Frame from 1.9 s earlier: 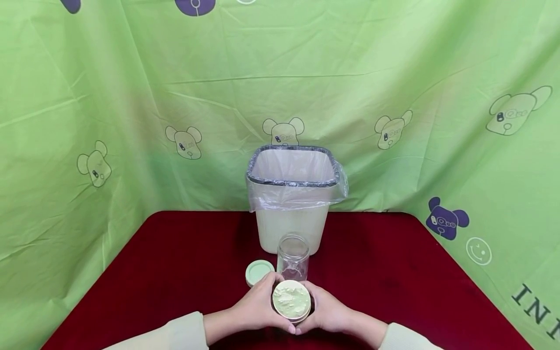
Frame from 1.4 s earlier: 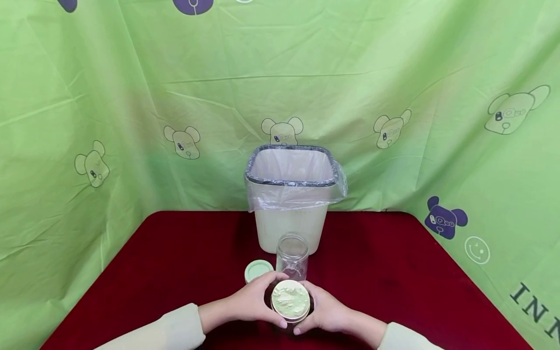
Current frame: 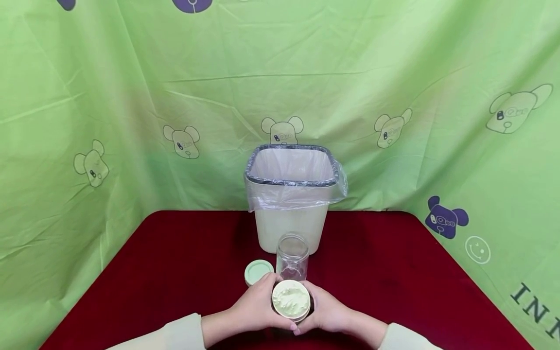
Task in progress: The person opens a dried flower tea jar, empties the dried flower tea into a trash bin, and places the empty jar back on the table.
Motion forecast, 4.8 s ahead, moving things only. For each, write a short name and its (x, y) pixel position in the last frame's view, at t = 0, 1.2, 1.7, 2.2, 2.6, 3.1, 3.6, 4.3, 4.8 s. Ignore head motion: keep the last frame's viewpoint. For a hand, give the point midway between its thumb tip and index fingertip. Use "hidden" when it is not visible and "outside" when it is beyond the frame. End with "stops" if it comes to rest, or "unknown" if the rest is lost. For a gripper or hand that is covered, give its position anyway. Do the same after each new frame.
left hand: (297, 310) (295, 306) (296, 309) (295, 310) (290, 299) (294, 306) (296, 309) (294, 310) (292, 300)

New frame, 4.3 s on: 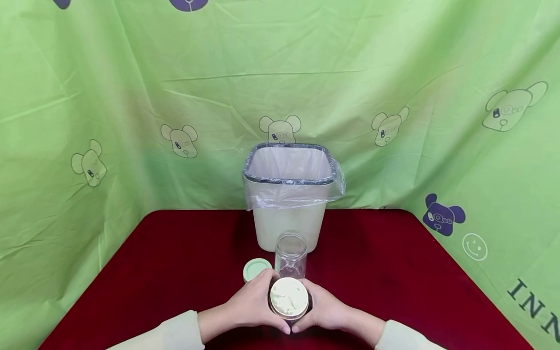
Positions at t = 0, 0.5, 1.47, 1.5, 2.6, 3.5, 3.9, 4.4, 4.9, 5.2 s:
gold metal jar lid: (289, 297) (289, 297) (289, 297) (289, 297) (289, 296) (289, 297) (290, 294) (279, 284) (260, 266) (249, 253)
left hand: (292, 308) (290, 298) (293, 307) (292, 307) (293, 301) (295, 302) (295, 299) (284, 289) (265, 271) (253, 258)

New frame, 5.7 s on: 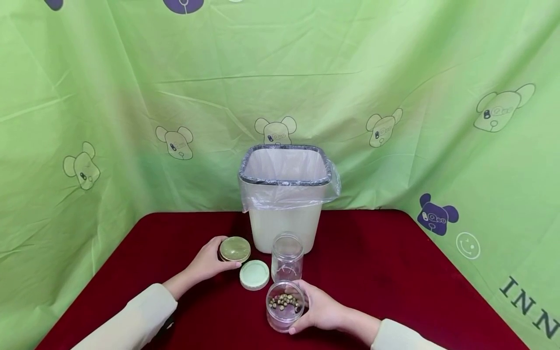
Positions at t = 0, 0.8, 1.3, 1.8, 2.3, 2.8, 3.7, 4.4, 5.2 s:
left hand: (239, 253) (237, 253) (239, 256) (239, 260) (238, 259) (235, 230) (234, 172) (245, 161) (251, 164)

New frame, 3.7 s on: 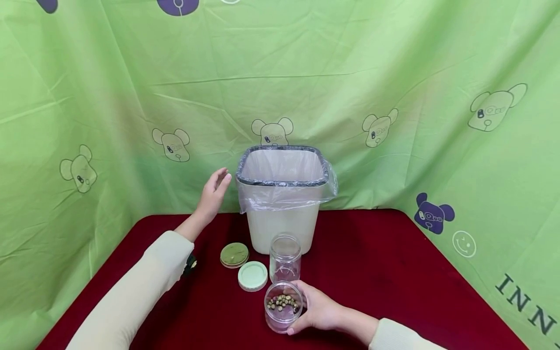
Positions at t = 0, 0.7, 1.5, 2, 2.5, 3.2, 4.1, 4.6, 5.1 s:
short clear tea jar: hidden (283, 308) (284, 308) (287, 307) (304, 291) (335, 249) (362, 191) (353, 164) (338, 147)
dried flower tea buds: hidden (282, 303) (283, 303) (285, 303) (303, 288) (335, 248) (363, 190) (356, 163) (342, 147)
left hand: (232, 173) (242, 162) (248, 165) stops

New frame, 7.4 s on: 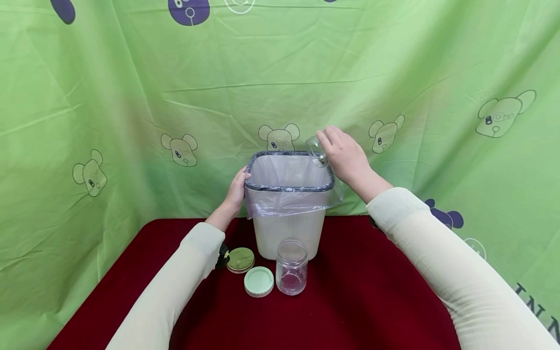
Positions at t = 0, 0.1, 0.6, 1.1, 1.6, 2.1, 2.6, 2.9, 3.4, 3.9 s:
short clear tea jar: (321, 150) (321, 150) (321, 151) (320, 152) (318, 152) (317, 153) (315, 153) (314, 153) (309, 153) (306, 153)
right hand: (333, 139) (332, 139) (330, 141) (328, 142) (325, 142) (323, 144) (319, 144) (316, 145) (309, 148) (304, 155)

